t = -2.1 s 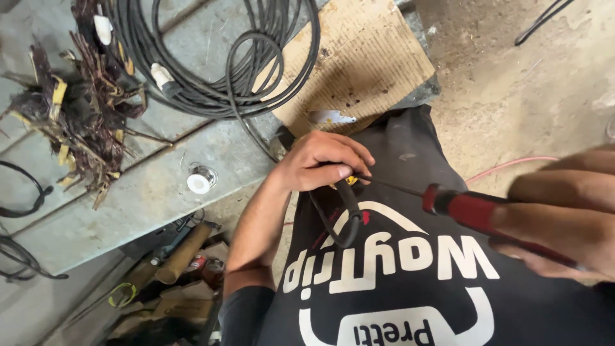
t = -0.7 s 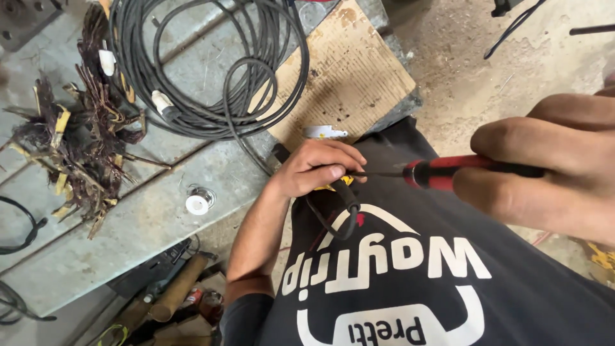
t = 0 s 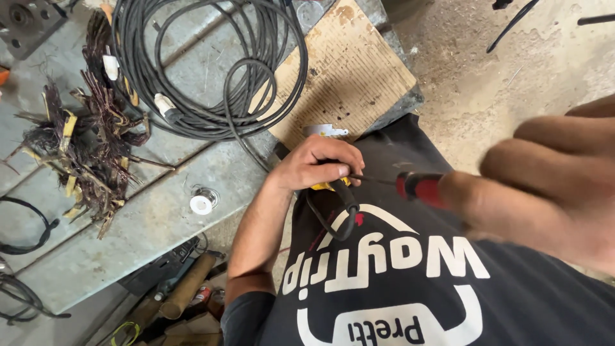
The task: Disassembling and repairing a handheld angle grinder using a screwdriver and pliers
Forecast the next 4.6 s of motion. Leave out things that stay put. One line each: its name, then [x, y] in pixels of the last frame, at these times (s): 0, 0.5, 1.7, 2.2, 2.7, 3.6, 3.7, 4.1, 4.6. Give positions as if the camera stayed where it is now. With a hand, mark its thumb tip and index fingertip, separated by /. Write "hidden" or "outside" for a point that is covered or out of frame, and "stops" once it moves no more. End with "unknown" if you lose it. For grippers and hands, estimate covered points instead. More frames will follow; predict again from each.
red and black screwdriver: [427, 187] [422, 188] [432, 180] [446, 178] [451, 183] [441, 183] [445, 187] [432, 197] [428, 191]
yellow corded angle grinder: [320, 171] [319, 173] [313, 175] stops
right hand: [460, 192]/[459, 182] [462, 175]/[433, 175] [458, 241]/[463, 164] [542, 135]/[510, 132] [463, 216]/[485, 178] [498, 191]/[459, 189] [445, 203]/[490, 176] [485, 178]/[432, 201] [467, 187]/[441, 185]

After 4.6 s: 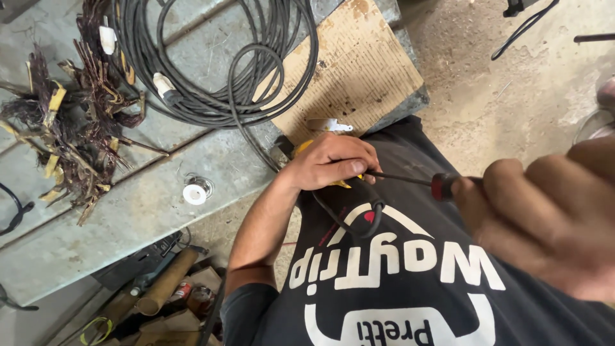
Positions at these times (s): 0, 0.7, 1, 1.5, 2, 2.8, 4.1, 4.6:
red and black screwdriver: [450, 186] [462, 189] [455, 187] [447, 190] [464, 194] [459, 205] [457, 206] [457, 200]
right hand: [490, 184]/[466, 180] [518, 174]/[453, 199] [459, 197]/[469, 176] [452, 207]/[448, 181] [515, 190]/[457, 200] [484, 221]/[461, 189] [499, 219]/[465, 220] [466, 241]/[456, 196]

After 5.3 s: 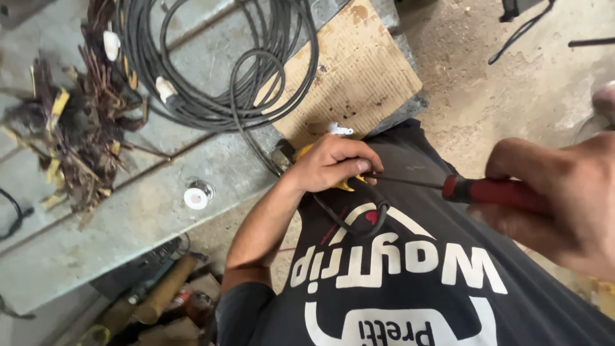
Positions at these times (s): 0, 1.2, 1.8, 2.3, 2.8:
red and black screwdriver: [471, 190] [415, 120] [407, 101] [401, 87] hidden
yellow corded angle grinder: [323, 165] [327, 155] [328, 139] [301, 138] [311, 144]
left hand: [369, 165]/[380, 167] [368, 159]/[383, 157] [356, 174]/[355, 132] [321, 174]/[315, 141] [354, 163]/[346, 133]
right hand: [469, 220]/[493, 198] [386, 140]/[371, 122] [402, 86]/[403, 93] [390, 83]/[386, 75] unknown

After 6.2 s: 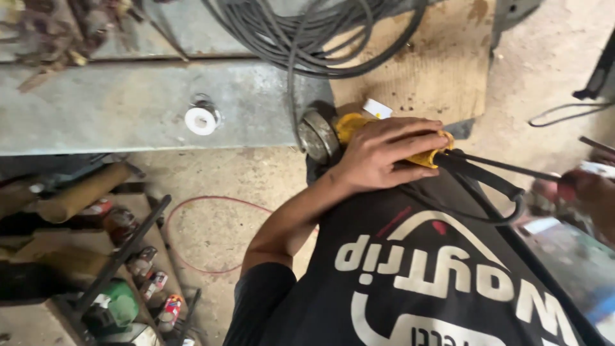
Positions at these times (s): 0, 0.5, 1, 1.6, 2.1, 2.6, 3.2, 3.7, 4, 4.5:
red and black screwdriver: hidden [586, 100] [452, 136] [493, 65] [481, 73] [494, 105] [468, 139] outside outside hidden
yellow corded angle grinder: [377, 140] [369, 138] [380, 133] [376, 127] [375, 130] [427, 122] [435, 134] [444, 155] [451, 154] [440, 160]
left hand: [440, 172]/[443, 140] [380, 148]/[387, 121] [392, 143]/[397, 121] [368, 151]/[366, 107] [368, 136]/[371, 110] [426, 120]/[422, 91] [482, 187]/[473, 179] [461, 189]/[465, 143] [468, 170]/[464, 134] [462, 163]/[457, 148]

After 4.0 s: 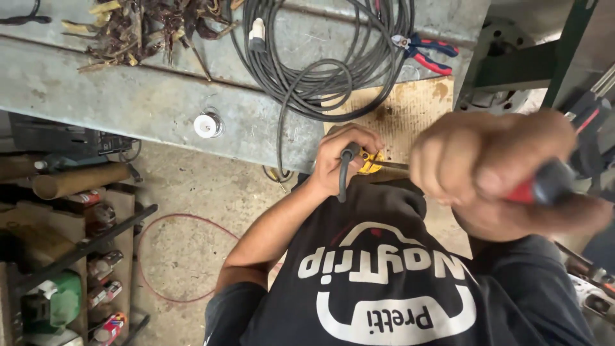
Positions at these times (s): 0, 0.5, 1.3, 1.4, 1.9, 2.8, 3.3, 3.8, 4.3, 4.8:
red and black screwdriver: [471, 178] [460, 115] [487, 160] [514, 167] [512, 215] [508, 218] [476, 234] [448, 211] [451, 201] [456, 196]
yellow corded angle grinder: [357, 157] [357, 168] [363, 157] [368, 159] [377, 170] [379, 149] [385, 154] [403, 162] [393, 161] [398, 158]
left hand: [357, 160]/[375, 152] [365, 166]/[375, 167] [383, 166]/[389, 168] [386, 168]/[389, 171] [390, 192]/[396, 183] [419, 227]/[411, 207] [405, 188]/[425, 184] [420, 193]/[433, 183] [449, 209]/[443, 186] [455, 200]/[440, 188]
right hand: [557, 205]/[501, 181] [559, 87]/[464, 92] [576, 170]/[465, 190] [589, 189]/[478, 203] [593, 272]/[513, 206] [557, 230]/[547, 215] [474, 249]/[474, 221] [452, 221]/[451, 203] [453, 210]/[452, 193] [484, 182]/[470, 177]

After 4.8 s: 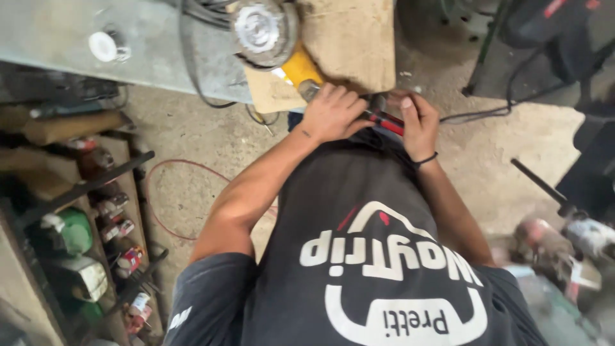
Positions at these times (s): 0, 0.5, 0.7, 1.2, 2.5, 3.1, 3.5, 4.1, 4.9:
red and black screwdriver: [377, 118] [362, 118] [374, 105] [385, 119] [378, 128] [362, 121] [368, 127] [394, 100] [409, 80]
yellow corded angle grinder: [302, 73] [298, 72] [298, 61] [298, 71] [300, 72] [297, 63] [296, 66] [296, 67] [306, 69]
left hand: [374, 124]/[358, 109] [359, 122]/[346, 105] [368, 119]/[359, 100] [374, 124]/[367, 105] [373, 136]/[355, 114] [373, 132]/[350, 112] [378, 139]/[354, 116] [380, 106]/[364, 89] [392, 95]/[385, 61]
right hand: [408, 99]/[396, 93] [453, 124]/[416, 96] [473, 120]/[457, 96] [403, 119]/[401, 112] [402, 126]/[398, 131] [441, 150]/[433, 116] [383, 144]/[397, 112] [412, 96]/[410, 97] [429, 71]/[425, 67]

